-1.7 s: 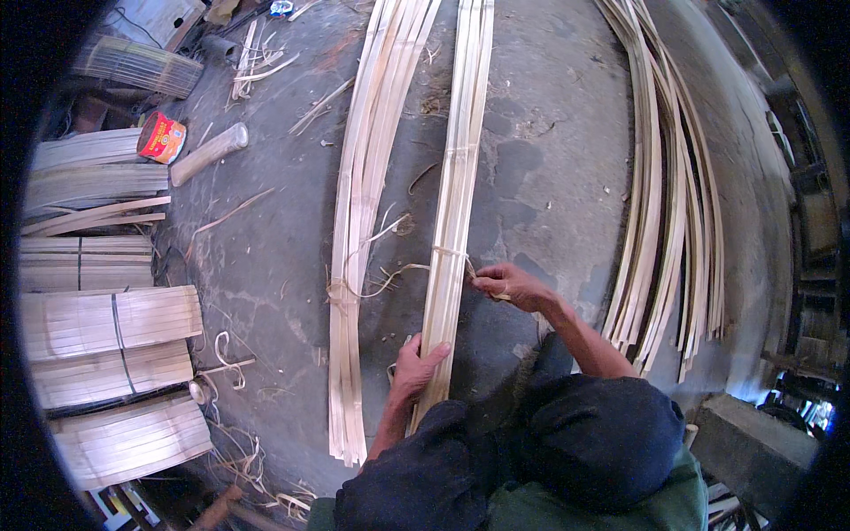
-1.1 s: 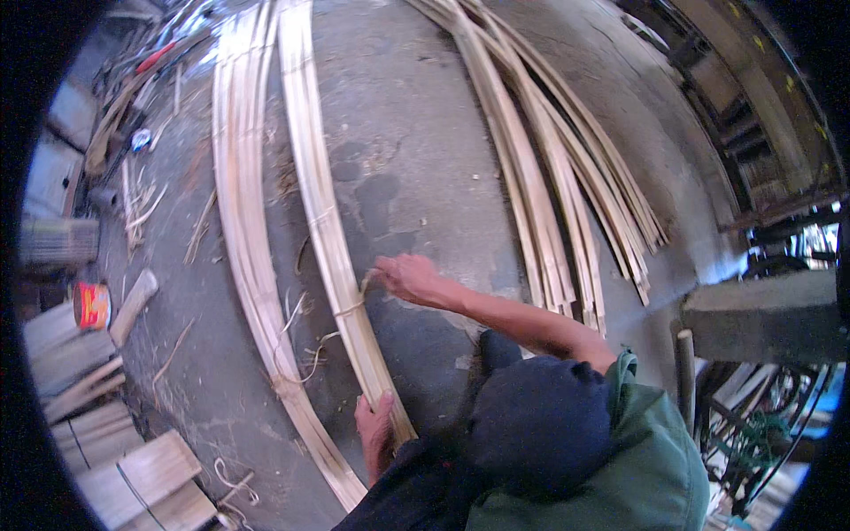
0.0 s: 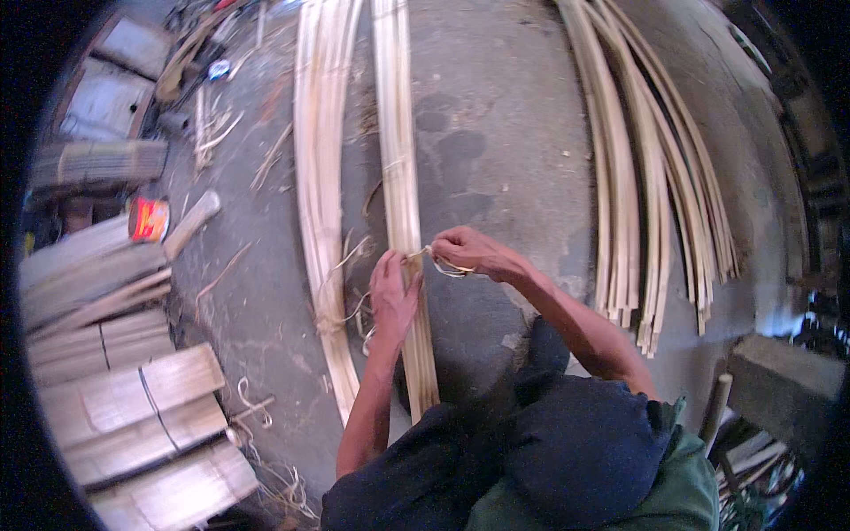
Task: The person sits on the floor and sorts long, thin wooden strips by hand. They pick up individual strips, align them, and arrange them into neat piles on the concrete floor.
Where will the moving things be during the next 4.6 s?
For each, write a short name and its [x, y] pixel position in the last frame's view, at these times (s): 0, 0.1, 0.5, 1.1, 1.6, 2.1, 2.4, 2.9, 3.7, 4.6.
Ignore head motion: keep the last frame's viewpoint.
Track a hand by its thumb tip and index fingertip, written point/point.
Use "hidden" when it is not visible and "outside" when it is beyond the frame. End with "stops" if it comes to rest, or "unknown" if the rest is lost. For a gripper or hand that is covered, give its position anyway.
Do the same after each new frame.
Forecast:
bundle of long bamboo strips: [400, 186] [394, 192] [390, 206] [390, 206] [390, 206] [390, 206] [391, 174] [366, 135] [444, 141] [523, 118]
thin curled bamboo tie: [430, 252] [412, 269] [402, 266] [383, 273] [399, 266] [372, 339] [384, 348] [384, 333] [470, 262] [511, 186]
left hand: [414, 277]/[401, 255] [410, 268]/[399, 256] [382, 260]/[384, 265] [380, 265]/[388, 269] [395, 260]/[400, 272] [347, 302]/[371, 283] [413, 347]/[400, 338] [439, 328]/[408, 321] [508, 267]/[515, 269] [544, 201]/[547, 211]
right hand: [433, 252]/[441, 265] [418, 259]/[428, 276] [435, 263]/[441, 265] [409, 288]/[416, 271] [427, 263]/[420, 214] [480, 220]/[479, 226] [412, 269]/[422, 264] [384, 223]/[390, 217] [520, 313]/[517, 298] [531, 338]/[547, 324]

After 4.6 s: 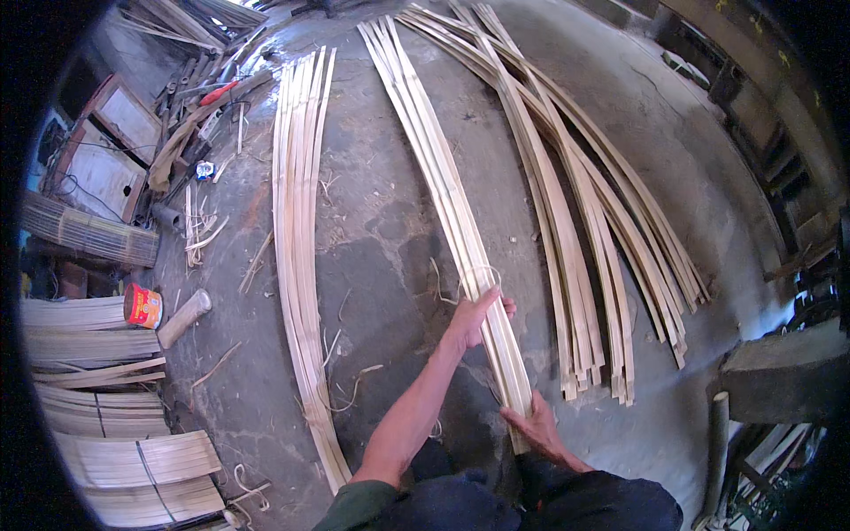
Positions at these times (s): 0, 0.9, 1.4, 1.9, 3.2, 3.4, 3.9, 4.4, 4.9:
bundle of long bamboo strips: [458, 219] [511, 243] [517, 248] [498, 211] [468, 223] stops
thin curled bamboo tie: [462, 279] [459, 236] [272, 372] stops
single long bamboo strip: hidden hidden hidden hidden [432, 228] [413, 232] [400, 236] stops
single long bamboo strip: hidden hidden hidden hidden [497, 204] [459, 213] [434, 229] [413, 233] [444, 228]
left hand: [495, 287]/[501, 295] [474, 240]/[468, 245] [276, 393]/[253, 378] [397, 290]/[394, 264] [458, 324]/[466, 335] [445, 330]/[454, 341] [429, 327]/[441, 336] [436, 337]/[440, 343] [434, 333]/[437, 332]
right hand: [501, 412]/[517, 397] [532, 381]/[541, 373] [544, 391]/[555, 371] [533, 368]/[543, 339] [551, 361]/[559, 337] [513, 368]/[521, 341] [481, 352]/[485, 327] [466, 363]/[471, 340] [487, 356]/[488, 334]

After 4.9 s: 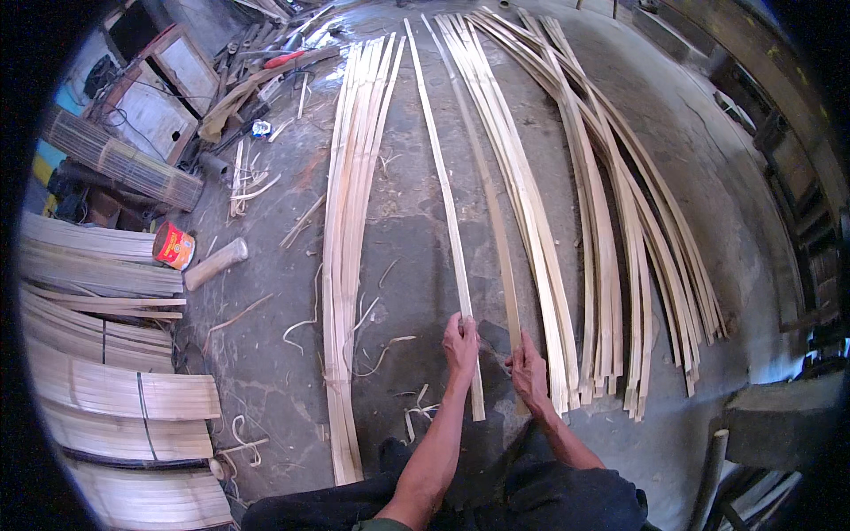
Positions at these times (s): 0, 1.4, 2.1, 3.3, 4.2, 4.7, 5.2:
single long bamboo strip: [452, 219] [432, 223] [430, 225] stops
single long bamboo strip: [497, 219] [456, 223] [459, 229] [461, 221] [447, 222] [443, 230] [441, 228]
single long bamboo strip: hidden hidden [530, 230] [472, 221] [463, 222] stops
left hand: [469, 317]/[471, 317] [445, 323]/[442, 314] [480, 335]/[464, 317] [484, 329]/[464, 306] [449, 327]/[433, 312] stops
right hand: [515, 348]/[520, 328] [479, 360]/[484, 339] [549, 347]/[562, 327] [495, 341]/[502, 319] [469, 349]/[480, 328] [463, 356]/[467, 332] [472, 359]/[478, 332]

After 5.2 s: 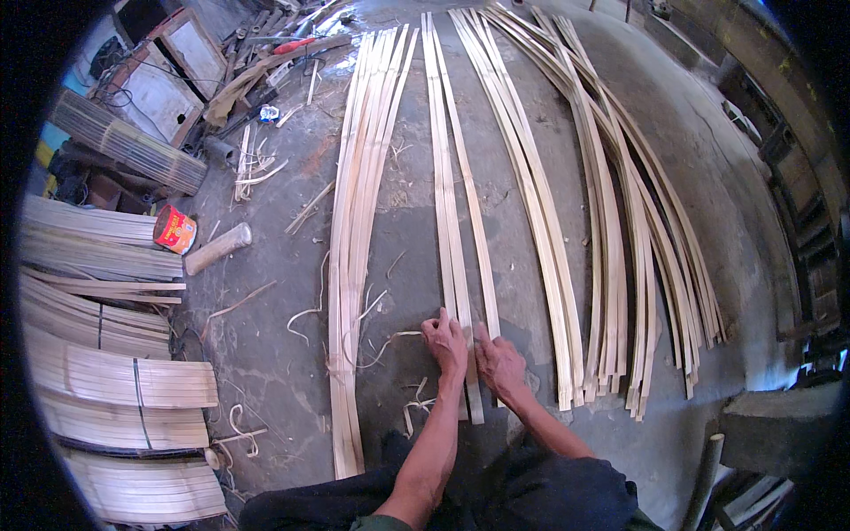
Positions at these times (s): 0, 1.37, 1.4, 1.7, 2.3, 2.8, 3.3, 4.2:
single long bamboo strip: [477, 219] [485, 231] [484, 229] [493, 218] [514, 217] stops
single long bamboo strip: hidden hidden hidden [539, 222] [490, 216] [497, 216] [465, 217] [467, 221]
left hand: [454, 321]/[441, 308] [495, 325]/[489, 310] [496, 325]/[490, 310] [506, 319]/[497, 301] [471, 300]/[466, 292] [508, 314]/[503, 307] [482, 313]/[474, 308] [466, 314]/[460, 290]
right hand: [478, 352]/[485, 325] [551, 346]/[567, 325] [554, 347]/[570, 326] [552, 348]/[571, 325] [498, 355]/[510, 334] [517, 353]/[516, 344] [487, 353]/[496, 329] [478, 365]/[488, 338]

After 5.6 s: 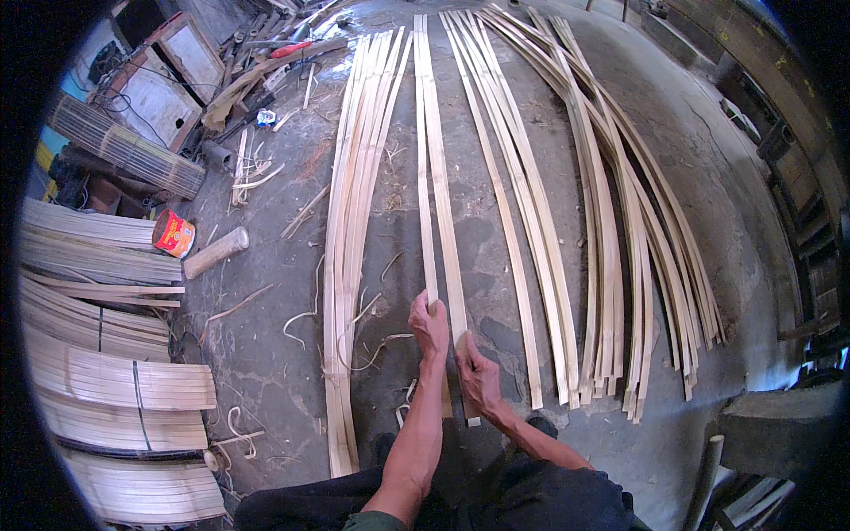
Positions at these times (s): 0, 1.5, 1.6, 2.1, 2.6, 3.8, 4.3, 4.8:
single long bamboo strip: [448, 216] [468, 221] [468, 221] [464, 225] [465, 223] [455, 218] stops
single long bamboo strip: hidden hidden hidden hidden hidden [521, 222] [472, 219] [470, 217]
left hand: [437, 302]/[427, 291] [451, 317]/[436, 302] [452, 317]/[434, 300] [467, 318]/[459, 295] [473, 315]/[464, 291] [490, 323]/[475, 296] [475, 317]/[474, 296] [465, 317]/[452, 296]
right hand: [459, 356]/[470, 331] [483, 366]/[492, 340] [485, 365]/[495, 339] [478, 367]/[490, 339] [481, 369]/[490, 342] [536, 361]/[548, 340] [488, 360]/[499, 342] [491, 362]/[499, 342]

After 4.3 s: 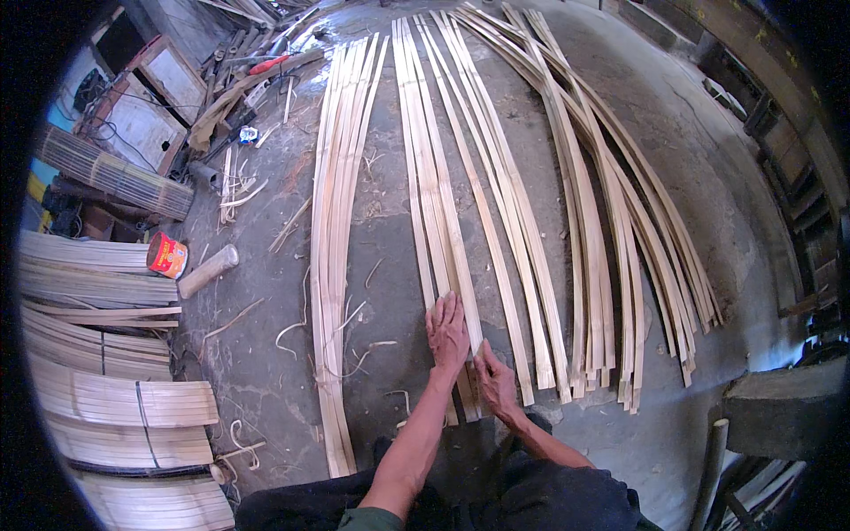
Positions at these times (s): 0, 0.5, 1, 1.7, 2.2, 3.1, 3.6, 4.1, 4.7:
single long bamboo strip: [417, 219] [417, 219] [401, 220] [394, 223] [400, 223] [404, 225] stops
single long bamboo strip: [430, 219] [430, 219] [421, 219] [412, 222] [415, 222] [418, 223] [412, 222] [415, 221] [419, 225]
left hand: [461, 317]/[459, 296] [451, 317]/[436, 297] [421, 310]/[410, 303] [413, 314]/[404, 309] [423, 313]/[411, 310] [427, 312]/[417, 310] [420, 313]/[408, 309] [424, 316]/[412, 307] [427, 321]/[413, 307]
right hand: [476, 359]/[487, 341] [479, 361]/[486, 341] [449, 352]/[455, 332] [437, 373]/[444, 356] [440, 373]/[447, 353] [441, 382]/[448, 348] [432, 386]/[442, 352] [437, 386]/[447, 354] [442, 387]/[453, 354]

